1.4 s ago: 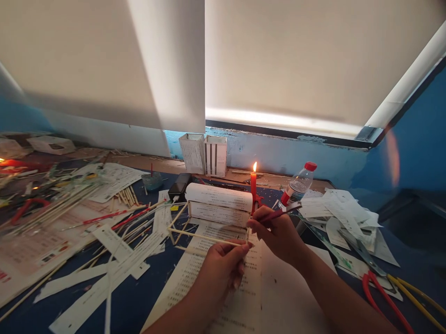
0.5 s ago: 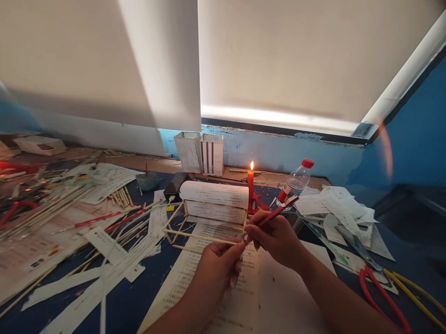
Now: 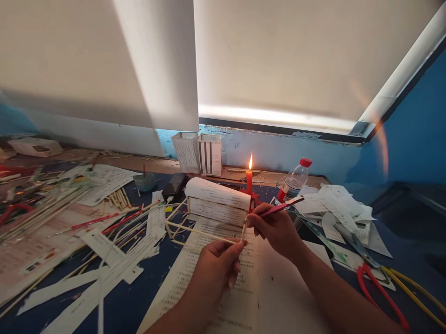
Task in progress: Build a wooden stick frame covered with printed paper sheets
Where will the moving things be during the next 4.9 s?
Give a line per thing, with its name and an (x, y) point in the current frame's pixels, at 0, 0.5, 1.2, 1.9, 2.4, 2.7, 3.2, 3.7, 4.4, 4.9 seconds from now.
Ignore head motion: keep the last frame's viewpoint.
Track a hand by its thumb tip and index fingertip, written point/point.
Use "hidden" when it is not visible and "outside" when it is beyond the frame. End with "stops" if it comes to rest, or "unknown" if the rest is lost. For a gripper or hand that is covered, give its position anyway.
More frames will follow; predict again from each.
wooden stick frame with printed paper attached: (211, 216) (200, 218) (202, 218) (197, 216) (198, 219) (204, 218) (201, 220) stops
red-handled craft knife: (273, 211) (272, 221) (271, 218) (267, 223) (269, 218) (268, 216) (266, 218) (311, 181) (267, 216) (265, 222)
right hand: (249, 220)/(252, 224) (246, 230)/(249, 231) (245, 228)/(246, 228) (240, 233)/(242, 231) (243, 227)/(244, 227) (242, 225)/(244, 226) (243, 225)/(244, 226) (293, 179)/(286, 172) (251, 216)/(247, 222) (250, 219)/(248, 228)

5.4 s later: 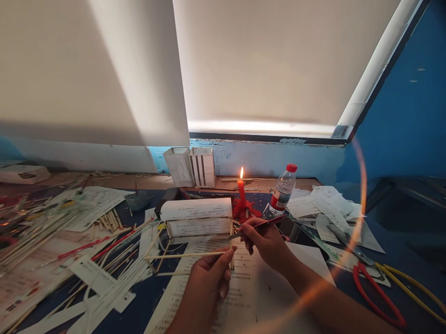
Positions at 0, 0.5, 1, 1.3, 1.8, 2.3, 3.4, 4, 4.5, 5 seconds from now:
red-handled craft knife: (259, 226) (261, 220) (261, 219) (261, 224) (262, 220) (261, 220) (312, 190) (258, 221) stops
right hand: (243, 225)/(241, 233) (250, 218)/(242, 222) (249, 218)/(245, 220) (246, 223)/(243, 227) (248, 219)/(246, 223) (247, 219)/(245, 225) (283, 193)/(279, 182) (249, 221)/(243, 222) (250, 219)/(246, 223) (249, 224)/(244, 227)

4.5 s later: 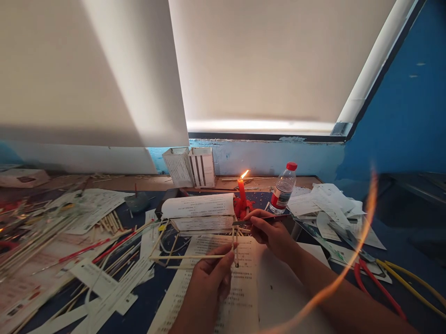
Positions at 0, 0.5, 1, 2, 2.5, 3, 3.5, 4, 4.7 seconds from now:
red-handled craft knife: (261, 219) (261, 221) (261, 225) (262, 223) (263, 236) (261, 236) (263, 234) stops
left hand: (236, 251)/(236, 247) (235, 248)/(236, 244) (237, 251)/(237, 246) (239, 251)/(239, 259) (239, 252)/(239, 254) (238, 252)/(238, 262) (237, 250)/(239, 256) stops
right hand: (251, 218)/(247, 222) (250, 224)/(245, 226) (247, 226)/(244, 231) (248, 226)/(245, 229) (247, 242)/(242, 243) (246, 242)/(242, 244) (248, 236)/(245, 240) (248, 233)/(245, 238) (250, 238)/(245, 239)

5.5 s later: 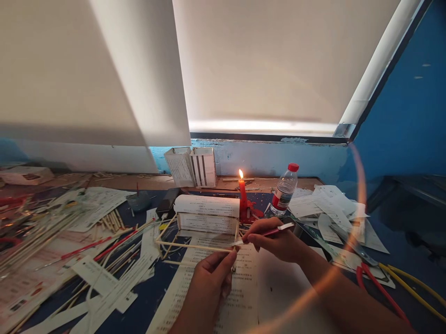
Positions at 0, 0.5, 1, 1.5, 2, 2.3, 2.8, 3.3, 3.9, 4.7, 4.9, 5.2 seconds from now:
red-handled craft knife: (264, 234) (263, 233) (262, 223) (262, 221) (263, 221) (261, 225) (263, 220) (263, 219) (263, 223) (265, 220) stops
right hand: (248, 236)/(245, 238) (247, 235)/(243, 236) (248, 225)/(243, 225) (248, 222)/(243, 223) (248, 222)/(243, 223) (249, 223)/(244, 223) (251, 220)/(246, 222) (252, 220)/(246, 221) (252, 219)/(246, 220) (254, 219)/(249, 220) (255, 219)/(249, 219) (254, 219)/(247, 225)

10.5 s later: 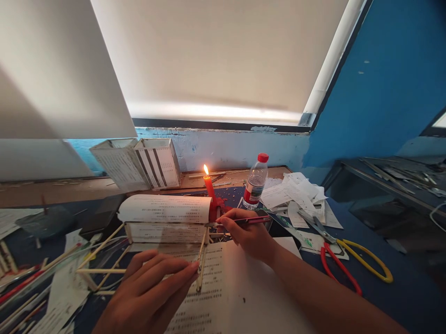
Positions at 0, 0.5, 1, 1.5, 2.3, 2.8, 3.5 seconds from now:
red-handled craft knife: (242, 221) (241, 226) (242, 221) (241, 222) (241, 227) (239, 233) (229, 244)
right hand: (222, 220)/(219, 226) (218, 227)/(214, 232) (222, 221)/(219, 227) (221, 221)/(219, 227) (218, 227)/(215, 233) (214, 239)/(211, 245) (210, 250)/(205, 253)

